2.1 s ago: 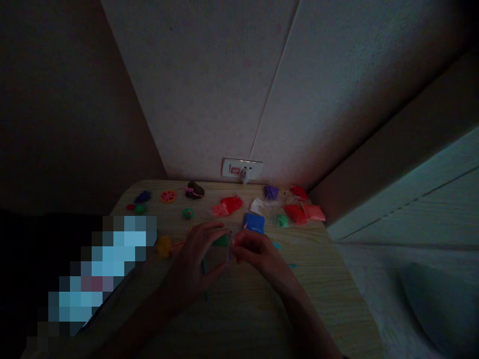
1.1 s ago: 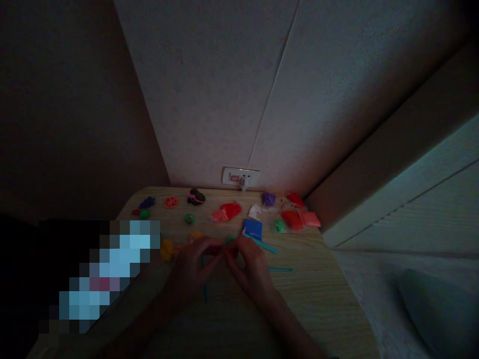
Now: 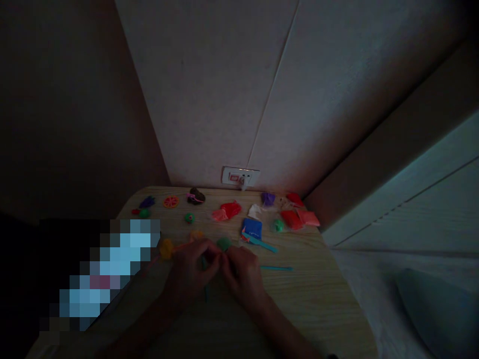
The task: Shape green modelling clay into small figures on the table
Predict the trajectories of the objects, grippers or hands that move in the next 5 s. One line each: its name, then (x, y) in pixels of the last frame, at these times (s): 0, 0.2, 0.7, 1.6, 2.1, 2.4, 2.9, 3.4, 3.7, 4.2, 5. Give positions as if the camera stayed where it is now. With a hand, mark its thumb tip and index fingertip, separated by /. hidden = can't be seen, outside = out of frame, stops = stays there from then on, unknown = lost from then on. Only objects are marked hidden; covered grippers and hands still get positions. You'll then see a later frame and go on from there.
clear plastic clay wrapper: (223, 247) (224, 248) (224, 247) (231, 258) (230, 247) (230, 247) (229, 252) (227, 252) (227, 251) (228, 251) (221, 250)
left hand: (216, 255)/(219, 259) (217, 256)/(220, 260) (210, 246)/(216, 240) (222, 260)/(226, 239) (214, 247)/(224, 229) (215, 247)/(225, 229) (218, 252)/(227, 237) (209, 253)/(224, 241) (209, 250)/(223, 237) (208, 251)/(227, 237) (213, 249)/(224, 239)
right hand: (224, 255)/(223, 272) (224, 257)/(224, 273) (232, 249)/(238, 267) (239, 249)/(246, 260) (236, 245)/(229, 240) (231, 246)/(224, 246) (230, 250)/(226, 248) (224, 255)/(225, 249) (226, 254)/(226, 248) (225, 254)/(224, 252) (231, 250)/(232, 246)

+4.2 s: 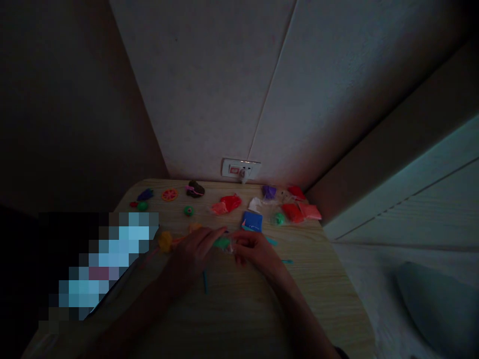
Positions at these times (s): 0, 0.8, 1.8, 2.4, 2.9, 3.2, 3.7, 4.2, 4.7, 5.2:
green modelling clay lump: (222, 242) (227, 241) (256, 218) (232, 237) (218, 229) (218, 235) (214, 240) (218, 242) (219, 245) (215, 245)
clear plastic clay wrapper: (228, 244) (220, 242) (228, 214) stops
left hand: (207, 244)/(226, 230) (212, 242)/(223, 232) (226, 215)/(236, 203) (235, 245)/(240, 231) (222, 237)/(220, 227) (225, 252)/(219, 232) (224, 247)/(216, 238) (226, 247)/(218, 241) (228, 253)/(221, 246) (223, 250)/(215, 244)
right hand: (224, 247)/(224, 245) (231, 243)/(231, 239) (266, 215)/(260, 241) (242, 224)/(242, 249) (228, 240)/(225, 220) (225, 244)/(224, 229) (228, 241)/(229, 240) (239, 232)/(235, 238) (232, 240)/(232, 245) (235, 252)/(229, 243)

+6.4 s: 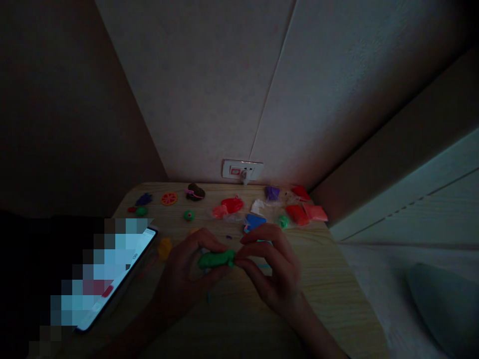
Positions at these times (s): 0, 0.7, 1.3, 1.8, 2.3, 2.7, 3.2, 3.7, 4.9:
green modelling clay lump: (217, 259) (220, 255) (223, 253) (226, 271) (231, 267) (228, 270) (227, 276) (226, 274) (229, 268)
left hand: (226, 263)/(221, 258) (227, 260)/(229, 247) (219, 239)/(240, 252) (226, 255)/(238, 260) (231, 261)/(239, 274) (223, 266)/(237, 274) (223, 264)/(235, 281) (220, 262)/(235, 276) (227, 278)/(238, 265)
right hand: (238, 256)/(237, 260) (264, 250)/(269, 257) (232, 265)/(228, 242) (235, 267)/(228, 260) (234, 293)/(222, 245) (217, 309)/(215, 252) (214, 314)/(214, 258) (215, 304)/(215, 254) (220, 287)/(221, 251)

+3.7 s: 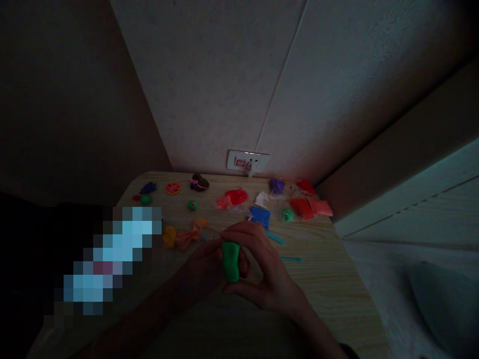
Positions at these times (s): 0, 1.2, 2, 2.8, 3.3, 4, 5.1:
green modelling clay lump: (231, 261) (234, 255) (233, 265) (234, 251) (234, 253) (232, 263) (232, 265)
left hand: (224, 249)/(239, 264) (231, 265)/(242, 253) (227, 284)/(242, 265) (237, 261)/(238, 256) (235, 267)/(238, 259) (224, 259)/(237, 264) unknown
right hand: (220, 289)/(220, 241) (224, 274)/(226, 239) (221, 287)/(221, 249) (230, 261)/(229, 237) (227, 268)/(230, 239) (224, 281)/(223, 247) (228, 284)/(222, 250)

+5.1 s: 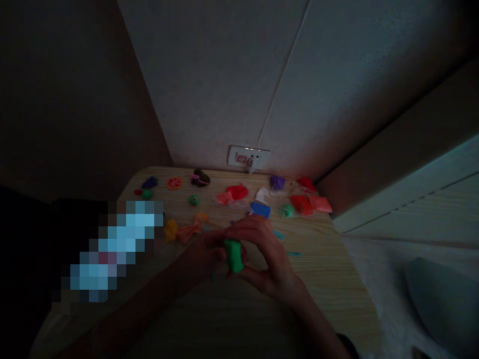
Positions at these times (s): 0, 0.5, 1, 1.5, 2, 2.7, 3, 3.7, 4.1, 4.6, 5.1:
green modelling clay lump: (234, 255) (235, 243) (235, 255) (234, 254) (236, 253) (238, 250) (236, 244) (236, 253) (235, 248) (235, 237) (237, 243)
right hand: (230, 273)/(224, 240) (231, 250)/(227, 230) (231, 266)/(226, 239) (231, 267)/(226, 239) (236, 260)/(230, 237) (230, 259)/(228, 238) (232, 253)/(228, 232) (229, 274)/(228, 241) (232, 256)/(230, 238) (233, 244)/(231, 227) (231, 247)/(226, 231)

